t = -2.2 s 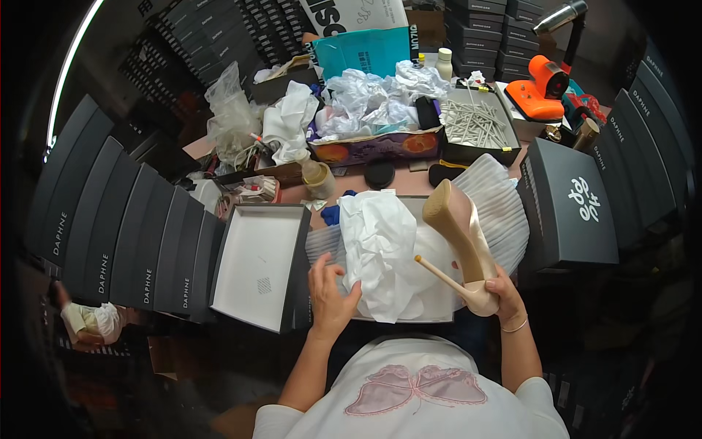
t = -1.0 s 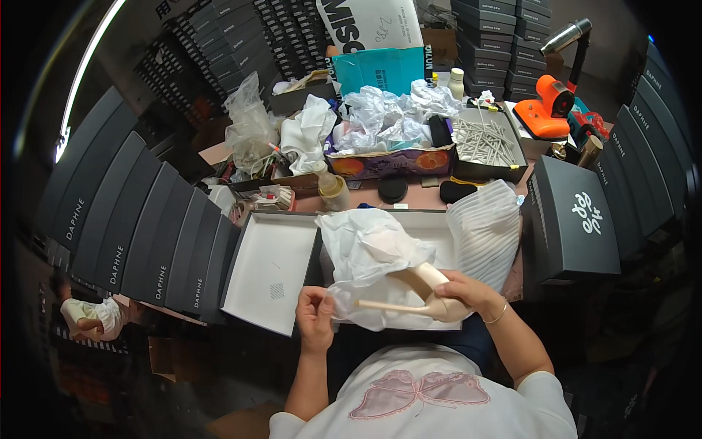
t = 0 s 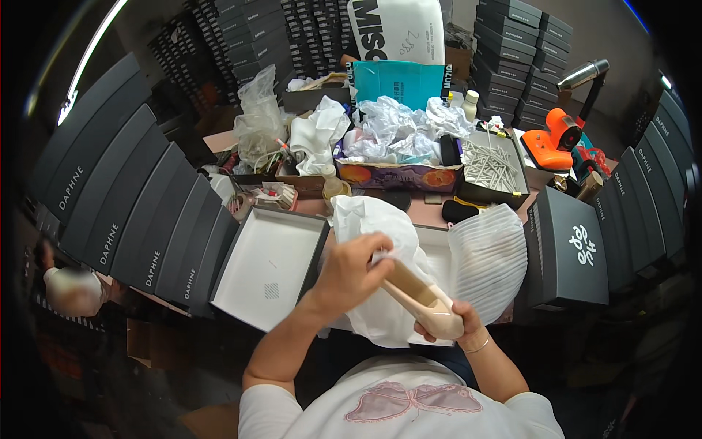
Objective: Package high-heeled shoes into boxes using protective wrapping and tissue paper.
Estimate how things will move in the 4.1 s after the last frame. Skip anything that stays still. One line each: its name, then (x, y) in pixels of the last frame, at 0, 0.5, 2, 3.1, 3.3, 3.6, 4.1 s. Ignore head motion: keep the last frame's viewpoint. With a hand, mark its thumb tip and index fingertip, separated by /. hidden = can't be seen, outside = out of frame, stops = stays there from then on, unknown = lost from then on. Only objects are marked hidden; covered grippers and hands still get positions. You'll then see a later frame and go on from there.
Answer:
beige satin high-heeled shoe: (412, 293) (401, 279) hidden hidden hidden hidden hidden
white fabric dust bag: (378, 247) (370, 234) (425, 277) (402, 312) hidden hidden hidden
white fabric dust bag: hidden hidden (368, 287) (356, 229) (379, 280) (366, 285) (359, 287)
ribbed white foam sheet: (487, 258) (487, 258) (487, 258) (487, 258) (487, 258) (473, 270) (389, 316)
left hand: (389, 261)/(384, 250) (379, 307)/(383, 304) (416, 321)/(419, 305) (388, 282)/(406, 275) (389, 339)/(398, 335) (400, 338)/(397, 315) (390, 316)/(393, 301)
right hand: (457, 303)/(417, 300) (435, 287)/(399, 277) (449, 298)/(432, 276) (424, 305)/(424, 284) (515, 284)/(515, 289) (434, 309)/(436, 294) (468, 286)/(494, 270)

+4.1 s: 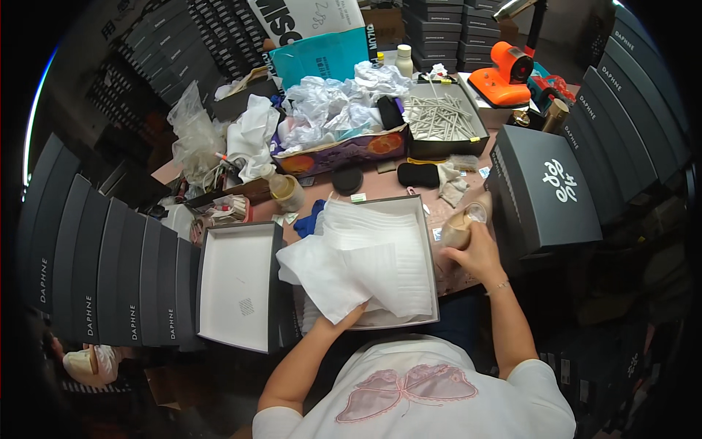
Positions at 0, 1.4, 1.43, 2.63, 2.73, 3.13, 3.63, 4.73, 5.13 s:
beige satin high-heeled shoe: (457, 234) (360, 240) (360, 242) (380, 249) (384, 246) (399, 219) (392, 168) hidden hidden
white fabric dust bag: (335, 277) (270, 246) (272, 248) (318, 203) (319, 203) (368, 230) (390, 198) (489, 254) (499, 257)
ribbed white foam sheet: (384, 241) (384, 241) (384, 241) (384, 241) (384, 241) (384, 241) (384, 241) (364, 272) (369, 257)
left hand: (372, 299)/(371, 283) (269, 298)/(268, 294) (271, 298)/(269, 294) (269, 222)/(263, 203) (290, 233)/(287, 209) (449, 331)/(468, 313) (355, 267)/(343, 239) (386, 329)/(378, 324) (393, 292)/(370, 262)
right hand: (445, 252)/(470, 228) (427, 225)/(388, 230) (427, 226)/(388, 232) (451, 239)/(406, 239) (453, 242)/(407, 238) (405, 265)/(387, 234) (361, 278)/(352, 248) (502, 259)/(477, 244) (493, 241)/(470, 236)

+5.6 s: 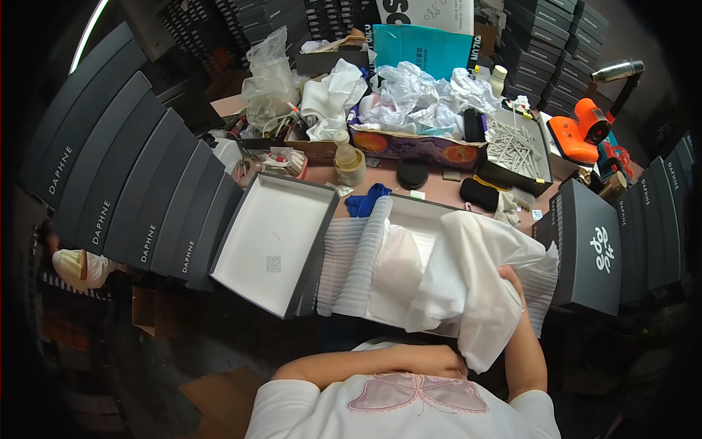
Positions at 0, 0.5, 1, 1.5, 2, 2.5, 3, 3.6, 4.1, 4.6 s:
white fabric dust bag: (474, 280) (482, 279) (482, 278) (481, 276) (430, 260) (427, 260) (407, 235) hidden hidden hidden
ribbed white foam sheet: (356, 263) (358, 257) (432, 245) (393, 247) (490, 270) (490, 270) (430, 263) (435, 313) hidden hidden
gray shoebox base with white interior: (422, 266) (422, 266) (422, 266) (422, 266) (422, 266) (422, 266) (422, 266) (422, 266) (410, 280) (406, 272)
gray shoebox lid with white logo: (274, 244) (274, 244) (274, 244) (274, 244) (274, 244) (274, 244) (274, 244) (383, 200) (413, 274) (411, 268)
left hand: (458, 370)/(458, 368) (386, 282)/(391, 275) (410, 269)/(412, 250) (446, 280)/(447, 255) (440, 287)/(446, 264) (410, 266)/(407, 255) (336, 275)/(316, 245) (311, 275)/(325, 253) (361, 279)/(362, 267) (360, 276)/(365, 280)

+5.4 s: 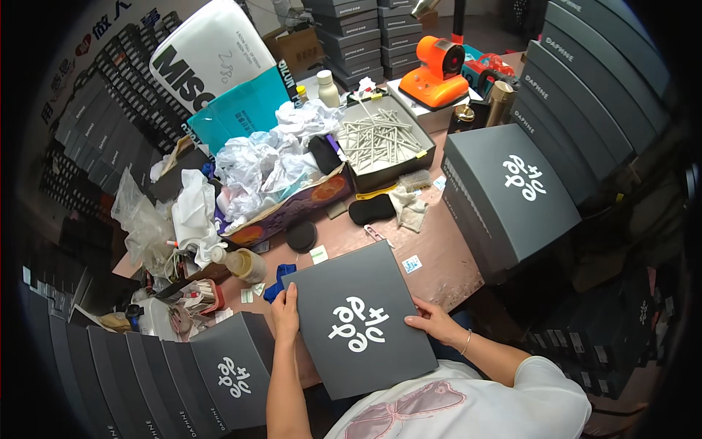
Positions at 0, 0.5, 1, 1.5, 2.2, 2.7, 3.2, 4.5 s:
gray shoebox base with white interior: (360, 324) (357, 318) (533, 182) (508, 176) stops
gray shoebox lid with white logo: (358, 319) (357, 314) (535, 144) (537, 151) stops
gray shoebox lid with white logo: (233, 374) (233, 374) (233, 374) (235, 371) (347, 339) (368, 338) (272, 371) (252, 391)
gray shoebox base with white interior: (259, 357) (259, 357) (259, 357) (254, 368) (349, 340) (368, 338) (373, 318) (373, 318)
ribbed white foam sheet: hidden hidden hidden hidden hidden hidden (351, 329) (306, 339)
left hand: (291, 284)/(300, 297) (305, 344)/(322, 333) (461, 285)/(464, 244) (230, 390)/(215, 389) (308, 375)/(306, 364) (294, 359)/(302, 343) (279, 404)/(241, 380) (303, 337)/(294, 318)
right hand: (406, 321)/(405, 299) (413, 334)/(413, 303) (621, 195)/(614, 167) (298, 370)/(296, 343) (382, 330)/(388, 307) (404, 315)/(407, 307) (313, 409)/(293, 400) (384, 345)/(371, 321)

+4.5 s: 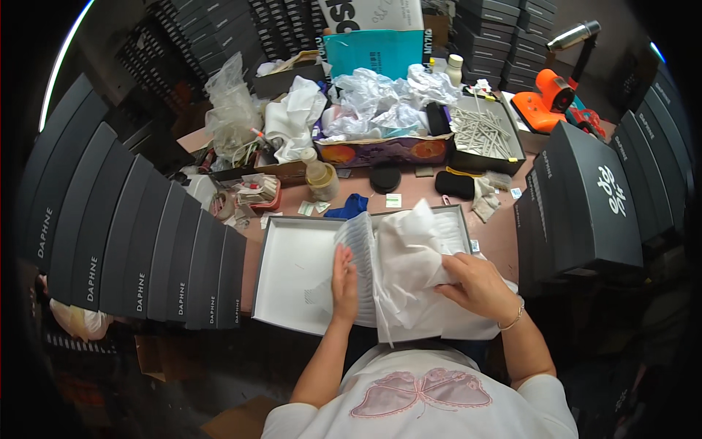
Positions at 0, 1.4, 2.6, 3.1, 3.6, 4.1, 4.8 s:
ribbed white foam sheet: (360, 263) (357, 247) stops
beige satin high-heeled shoe: hidden (510, 250) (376, 242) (373, 279) (352, 294) (354, 293) (378, 301)
white fabric dust bag: (409, 267) (403, 236) (429, 252) stops
white tissue paper wad: hidden hidden hidden hidden (402, 289) (409, 268) hidden
left hand: (357, 261)/(350, 244) (298, 247)/(297, 235) (380, 270)/(333, 230) (335, 258)/(374, 249) (319, 279)/(352, 271) (323, 281)/(354, 273) (348, 287)/(367, 276)
right hand: (437, 293)/(438, 265) (552, 249)/(534, 239) (417, 289)/(419, 289) (384, 267)/(374, 255) (410, 305)/(413, 296) (401, 287)/(405, 281) (375, 287)/(377, 285)

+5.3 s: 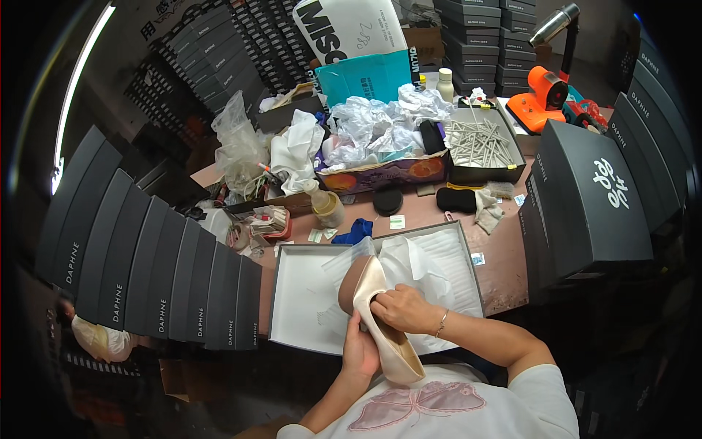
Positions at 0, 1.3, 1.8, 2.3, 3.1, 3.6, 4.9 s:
beige satin high-heeled shoe: (381, 323) (370, 305) (377, 326) (395, 367) (400, 369) (389, 367) (319, 341)
left hand: (354, 310)/(370, 301) (355, 355)/(312, 284) (345, 318)/(345, 300) (347, 301)/(364, 312) (345, 316)/(354, 326) (337, 319)/(347, 328) (283, 327)/(324, 314)
right hand: (382, 314)/(383, 310) (394, 301)/(378, 265) (389, 363)/(370, 312) (375, 356)/(381, 344) (379, 362)/(384, 351) (406, 376)/(382, 365) (399, 354)/(386, 338)

